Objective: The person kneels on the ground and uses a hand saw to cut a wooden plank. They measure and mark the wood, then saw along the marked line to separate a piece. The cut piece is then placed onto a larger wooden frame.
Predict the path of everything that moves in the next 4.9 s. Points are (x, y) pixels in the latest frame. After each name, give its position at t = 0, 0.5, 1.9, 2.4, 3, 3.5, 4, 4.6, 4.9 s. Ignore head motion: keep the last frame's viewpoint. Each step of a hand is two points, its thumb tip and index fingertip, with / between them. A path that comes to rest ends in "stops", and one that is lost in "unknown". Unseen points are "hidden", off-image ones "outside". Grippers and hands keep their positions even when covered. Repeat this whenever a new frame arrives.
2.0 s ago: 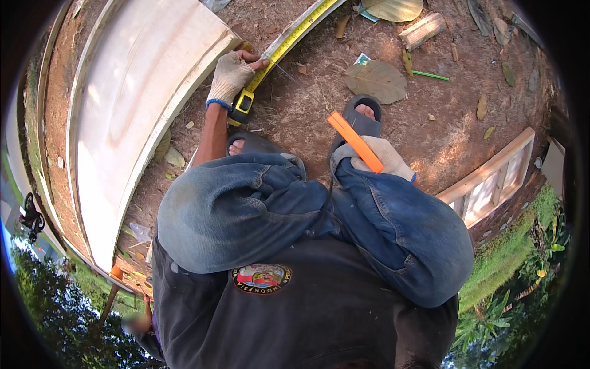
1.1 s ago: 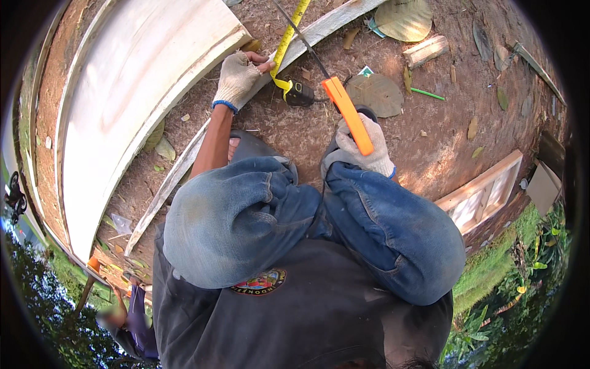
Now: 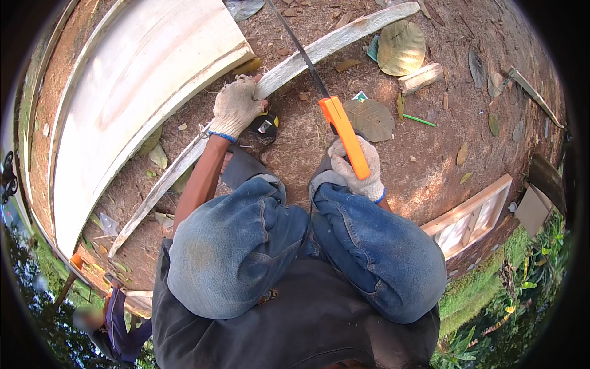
orange-handled hand saw: (334, 113) (322, 72) (309, 101) (322, 116) (283, 76) (275, 61) (268, 43) (262, 41) (300, 80)
long weathered wooden plank: (264, 87) (211, 40) (224, 43) (220, 41) (221, 40) (219, 38) (223, 31) (224, 32) (222, 37)
left hand: (264, 103)/(259, 77) (219, 51)/(209, 31) (232, 56)/(215, 52) (229, 53)/(212, 53) (230, 54)/(211, 52) (226, 47)/(207, 47) (230, 45)/(212, 43) (225, 44)/(210, 44) (227, 52)/(211, 50)
right hand: (330, 160)/(337, 152) (328, 131)/(335, 122) (319, 137)/(331, 134) (329, 150)/(339, 145) (295, 111)/(310, 110) (286, 102)/(301, 97) (285, 80)/(297, 78) (280, 78)/(288, 77) (314, 116)/(320, 118)

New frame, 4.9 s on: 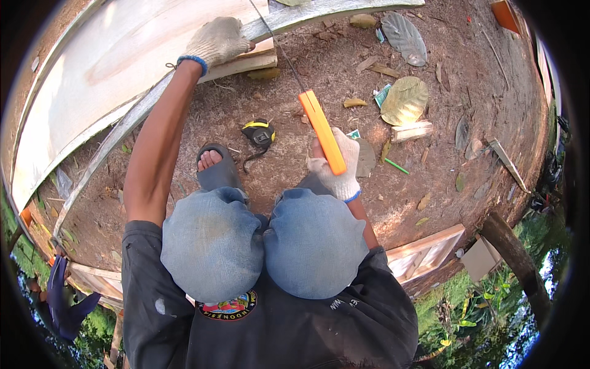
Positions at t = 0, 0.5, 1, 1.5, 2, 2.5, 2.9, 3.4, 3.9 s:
orange-handled hand saw: (312, 105) (299, 64) (294, 61) (290, 49) (283, 34) (286, 42) (283, 35) (285, 38) (287, 47)
long weathered wooden plank: (251, 31) (255, 27) (257, 30) (251, 22) (253, 21) (260, 27) stops
left hand: (250, 49)/(233, 40) (255, 38)/(238, 33) stops
right hand: (313, 143)/(319, 147) (295, 103)/(311, 109) (288, 99)/(306, 102) (287, 87)/(298, 91) (280, 72)/(294, 76) (279, 76)/(295, 81) (278, 73)/(291, 76) (281, 74)/(292, 79) (284, 84)/(296, 88)

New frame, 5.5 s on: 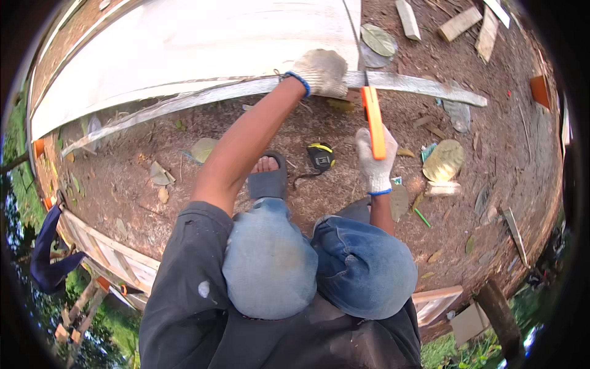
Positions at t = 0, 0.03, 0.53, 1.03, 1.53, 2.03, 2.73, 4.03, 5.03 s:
orange-handled hand saw: (371, 100) (373, 101) (368, 100) (362, 106) (361, 77) (386, 101) (370, 125) (365, 136) (355, 170)
long weathered wooden plank: (350, 79) (356, 80) (356, 77) (344, 82) (336, 64) (330, 64) (334, 68) (331, 69) (320, 71)
left hand: (333, 86)/(321, 75) (340, 86)/(329, 76) (347, 95)/(331, 84) (327, 91)/(324, 81) (335, 79)/(322, 63) (334, 82)/(318, 57) (334, 50)/(310, 61) (334, 49)/(308, 65) (326, 50)/(306, 66)
right hand: (347, 128)/(353, 130) (354, 130)/(359, 127) (361, 130)/(363, 132) (346, 136)/(357, 138) (347, 103)/(358, 108) (379, 137)/(381, 132) (357, 160)/(364, 159) (349, 183)/(358, 185) (343, 201)/(350, 202)

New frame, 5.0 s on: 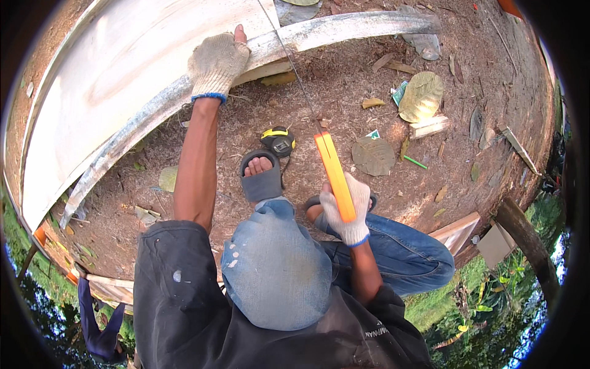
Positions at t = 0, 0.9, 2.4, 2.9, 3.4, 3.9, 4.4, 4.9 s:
orange-handled hand saw: (327, 150) (328, 143) (334, 181) (315, 105) (318, 79) (321, 98) (330, 155) (338, 207)
long weathered wooden plank: (257, 51) (262, 49) (258, 52) (267, 49) (276, 48) (273, 52) (264, 53) (255, 57)
left hand: (254, 26)/(240, 51) (248, 27)/(237, 50) (245, 32)/(233, 55) (255, 27)/(243, 49) (256, 26)/(244, 49) (254, 28)/(243, 49) (247, 29)/(239, 49) (240, 33)/(232, 55)
right hand: (322, 188)/(331, 187) (322, 185)/(329, 182) (322, 208)/(329, 199) (312, 146)/(321, 147) (312, 141)/(320, 139) (313, 161)/(324, 159) (322, 202)/(334, 196) (326, 233)/(335, 228)

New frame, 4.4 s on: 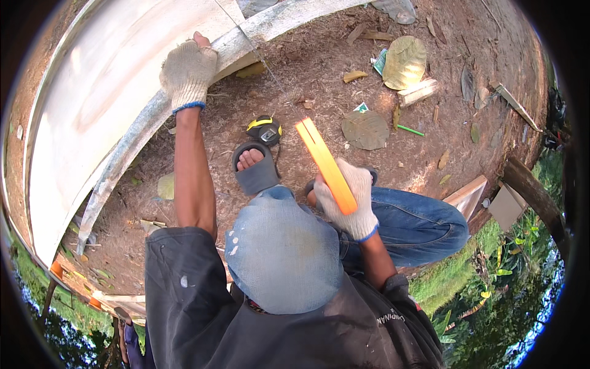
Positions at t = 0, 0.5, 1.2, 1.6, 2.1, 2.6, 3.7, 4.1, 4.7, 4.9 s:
orange-handled hand saw: (311, 136) (331, 186) (272, 67) (272, 64) (282, 84) (302, 121) (294, 89) (292, 93) (296, 100) (314, 139)
left hand: (200, 33)/(199, 55) (194, 40)/(194, 62) (203, 32)/(202, 58) (205, 33)/(201, 56) (203, 32)/(198, 58) (203, 33)/(200, 58) (212, 34)/(207, 55) (211, 37)/(207, 58) stops
right hand: (313, 185)/(324, 176) (325, 215)/(333, 208) (283, 129)/(296, 123) (286, 124)/(295, 122) (289, 143)/(300, 136) (304, 165)/(311, 158) (299, 131)/(305, 130) (295, 131)/(301, 129) (298, 148)/(305, 144) (312, 167)/(315, 160)

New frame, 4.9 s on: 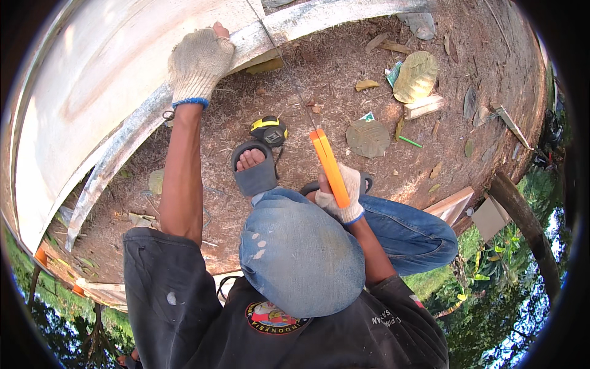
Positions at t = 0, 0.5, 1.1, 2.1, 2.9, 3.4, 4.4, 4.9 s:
orange-handled hand saw: (322, 146) (322, 140) (331, 126) (320, 133) (301, 81) (297, 84) (335, 179) (341, 198)
long weathered wooden plank: (242, 45) (248, 44) (249, 43) (248, 47) (249, 43) (243, 50) (228, 47) (227, 44)
left hand: (224, 24)/(215, 48) (260, 37)/(221, 42) (270, 67)/(222, 41) (261, 67)/(215, 46) (265, 67)/(220, 47) (264, 73)/(216, 52) (251, 69)/(206, 53) (248, 69)/(202, 54)
right hand: (317, 173)/(320, 166) (316, 179)/(324, 171) (328, 179)/(336, 178) (316, 191)/(332, 182) (310, 147)/(323, 143) (298, 146)/(315, 141) (328, 213)/(337, 201) (330, 232)/(341, 218)

